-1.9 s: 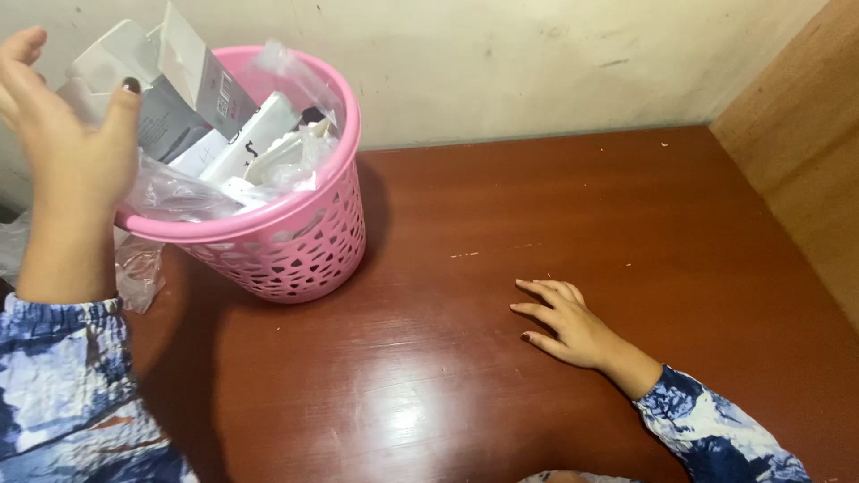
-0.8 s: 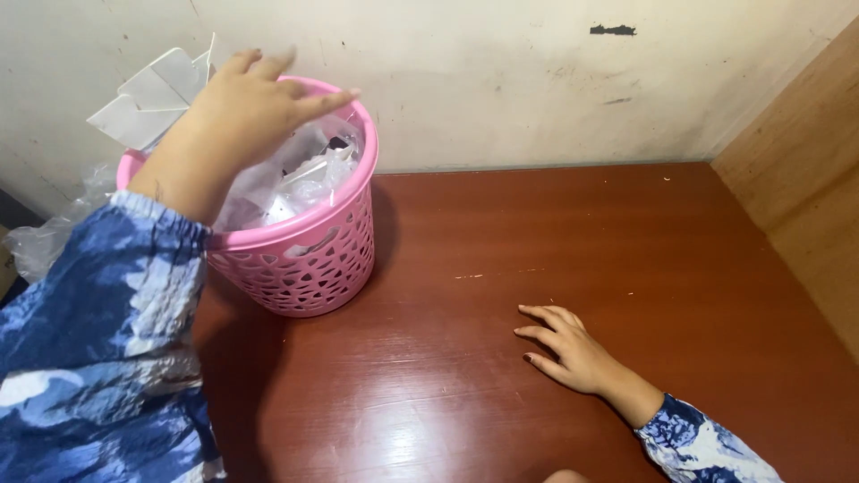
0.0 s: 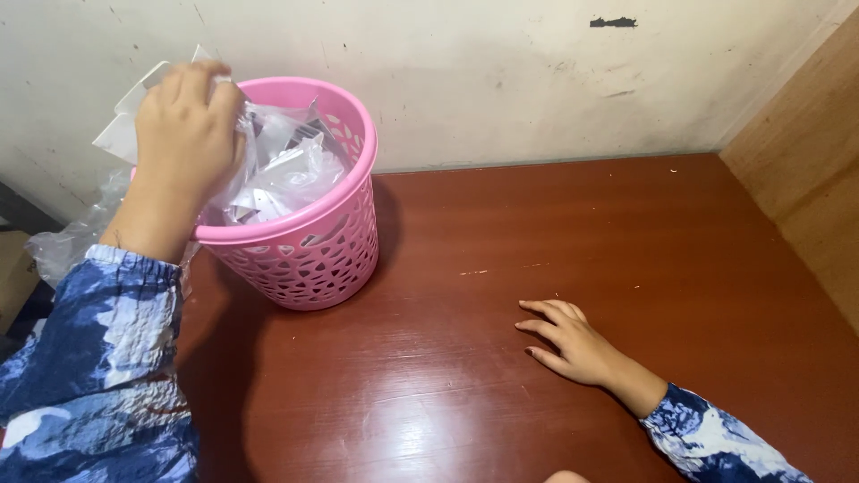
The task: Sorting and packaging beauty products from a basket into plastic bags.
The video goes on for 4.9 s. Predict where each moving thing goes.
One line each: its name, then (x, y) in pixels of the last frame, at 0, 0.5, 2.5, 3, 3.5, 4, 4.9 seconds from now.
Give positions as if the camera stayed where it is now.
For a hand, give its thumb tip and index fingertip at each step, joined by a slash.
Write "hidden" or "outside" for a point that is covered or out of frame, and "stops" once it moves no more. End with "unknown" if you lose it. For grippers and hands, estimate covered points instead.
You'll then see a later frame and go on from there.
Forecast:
clear plastic bag filled with cosmetic boxes and paper: (268, 164) (263, 159) (185, 115) (277, 142) (365, 168) (450, 192) (458, 202)
left hand: (231, 107)/(229, 99) (211, 120)/(217, 96) (160, 102)/(156, 79) unknown
right hand: (531, 350)/(520, 329) (512, 345)/(502, 324) (512, 342)/(502, 321) (509, 341)/(499, 319) (510, 342)/(500, 317) (510, 342)/(501, 319) (587, 278)/(610, 251)

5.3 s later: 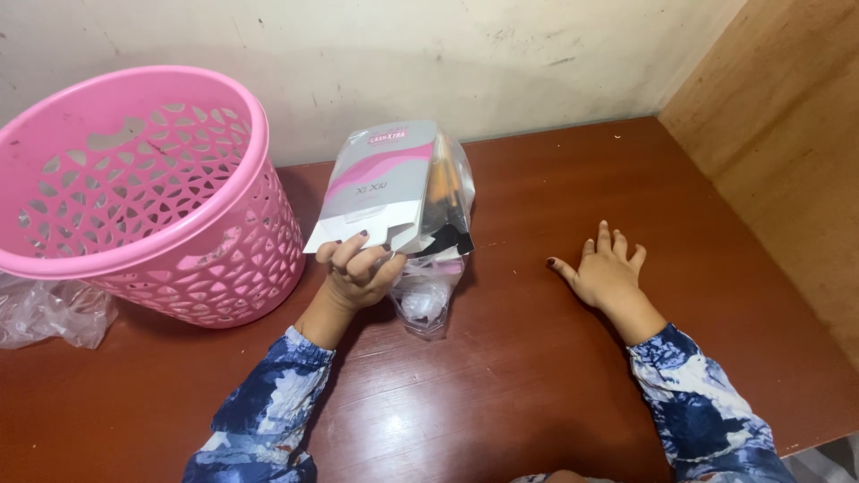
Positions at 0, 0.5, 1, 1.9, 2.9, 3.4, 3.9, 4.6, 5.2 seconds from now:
left hand: (397, 260)/(400, 259) (404, 261)/(406, 259) (421, 279)/(422, 266) (434, 275)/(434, 251) (417, 323)/(429, 293) (417, 331)/(424, 305) (405, 318)/(386, 304) (410, 313)/(385, 267) (387, 287)/(351, 255)
right hand: (554, 255)/(590, 243) (550, 245)/(577, 214) (439, 298)/(472, 235) (482, 251)/(466, 258) (437, 278)/(455, 276) (419, 309)/(442, 299) (398, 299)/(408, 276) (404, 273)/(411, 266) (394, 280)/(410, 268)

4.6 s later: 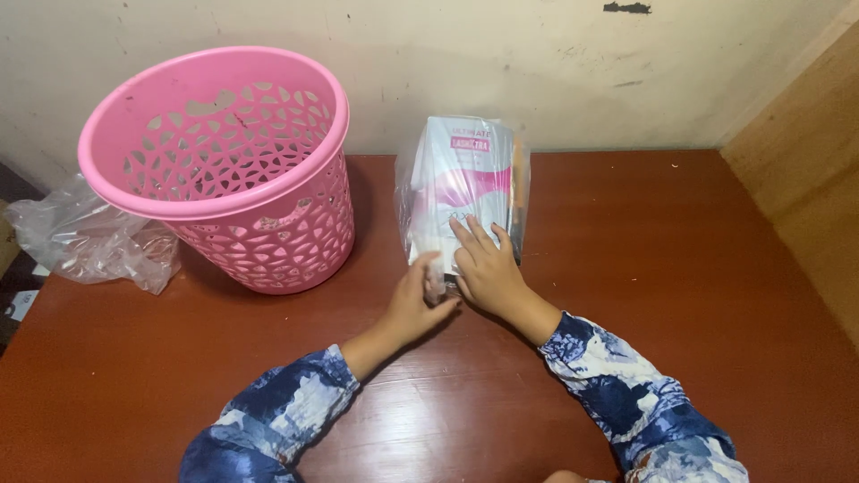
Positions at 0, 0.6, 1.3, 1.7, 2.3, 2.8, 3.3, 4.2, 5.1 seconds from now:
left hand: (455, 304)/(438, 254) (436, 274)/(406, 238) (457, 308)/(462, 283) (456, 306)/(463, 283) (455, 304)/(462, 283) (454, 307)/(461, 285) (455, 306)/(462, 286) (455, 303)/(448, 299) (446, 291)/(429, 259)

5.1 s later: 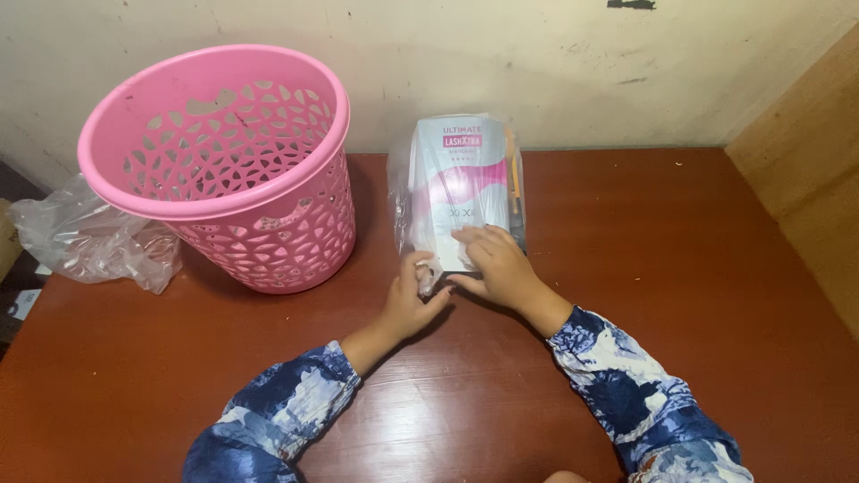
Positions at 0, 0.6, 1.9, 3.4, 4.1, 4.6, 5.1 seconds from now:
clear plastic bag filled with cosmetic boxes and paper: (455, 192) (452, 192) (428, 203) (427, 192) stops
left hand: (449, 291)/(431, 259) (406, 255)/(409, 254) (439, 294)/(429, 274) (443, 270)/(457, 242) (446, 275)/(453, 237) (464, 280)/(474, 239) (459, 278)/(472, 240)
right hand: (447, 276)/(469, 259) (453, 265)/(473, 264) (438, 263)/(458, 260) (515, 210)/(511, 203) (486, 256)/(497, 200) (481, 255)/(487, 249) (482, 257)/(489, 251)

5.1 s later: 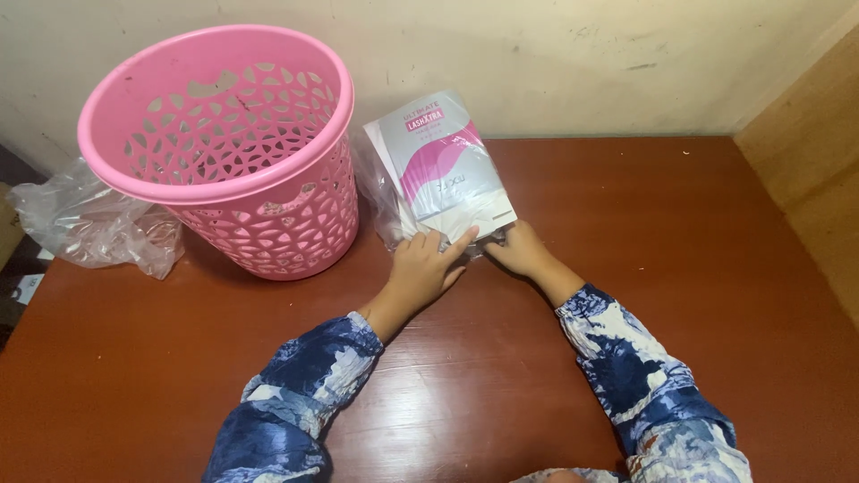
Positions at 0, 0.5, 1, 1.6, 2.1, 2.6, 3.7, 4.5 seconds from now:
clear plastic bag filled with cosmetic boxes and paper: (434, 174) (433, 173) (429, 172) (446, 187) (424, 183) (429, 183) (437, 183) (436, 181)
left hand: (464, 266)/(478, 227) (464, 266)/(473, 228) (454, 253)/(460, 225) (469, 265)/(479, 244) (439, 229)/(456, 222) (461, 250)/(478, 234) (465, 236)/(473, 224) (467, 239)/(485, 217)
right hand: (487, 245)/(494, 240) (484, 253)/(493, 241) (508, 224)/(508, 195) (492, 224)/(480, 217) (484, 238)/(483, 255) (432, 299)/(442, 296) (449, 273)/(454, 294) (439, 289)/(446, 288)

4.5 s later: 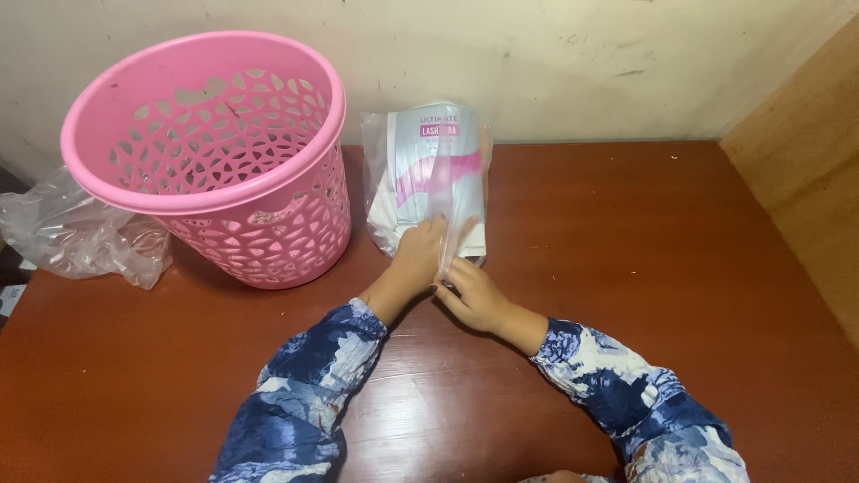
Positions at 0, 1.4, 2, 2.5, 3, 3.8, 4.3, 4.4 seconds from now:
clear plastic bag filled with cosmetic boxes and paper: (427, 180) (438, 172) (435, 174) (419, 171) (418, 170) (421, 170) (446, 181) (453, 187)
left hand: (458, 237)/(475, 216) (429, 255)/(429, 249) (382, 283)/(379, 257) (425, 283)/(431, 274) (445, 297)/(446, 293) (442, 253)/(438, 231) (445, 262)/(449, 234) (452, 275)/(455, 241)
right hand: (430, 287)/(437, 286) (438, 268)/(429, 248) (441, 258)/(424, 239) (420, 240)/(423, 225) (430, 227)/(437, 228) (456, 255)/(455, 249) (473, 267)/(467, 262) (478, 267)/(467, 262)

